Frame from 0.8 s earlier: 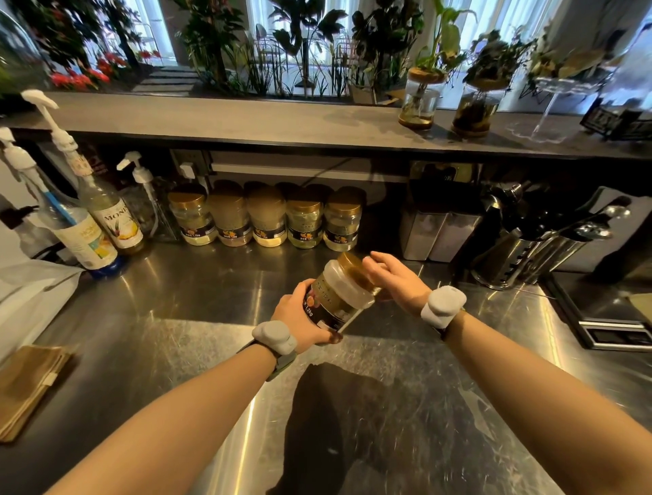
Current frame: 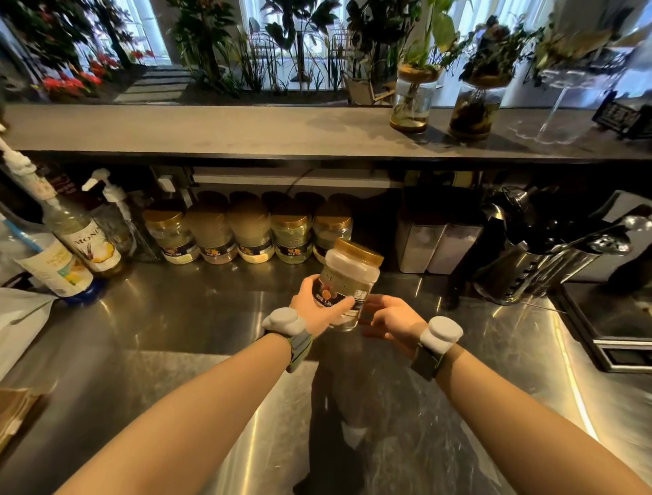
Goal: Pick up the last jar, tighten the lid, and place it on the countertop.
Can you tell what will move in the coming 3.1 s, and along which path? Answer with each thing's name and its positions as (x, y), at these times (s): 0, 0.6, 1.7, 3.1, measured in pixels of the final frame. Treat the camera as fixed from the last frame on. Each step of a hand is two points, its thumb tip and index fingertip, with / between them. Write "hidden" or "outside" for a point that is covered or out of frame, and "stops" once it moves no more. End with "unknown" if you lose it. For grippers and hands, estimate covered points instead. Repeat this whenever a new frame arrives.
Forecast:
clear jar with gold lid: (346, 283) (373, 261) stops
left hand: (355, 298)/(324, 277) (347, 277)/(340, 271) (346, 294)/(349, 284) (352, 276)/(349, 263)
right hand: (376, 327)/(358, 304) (394, 282)/(384, 267) (393, 300)/(393, 286) (388, 276)/(385, 266)

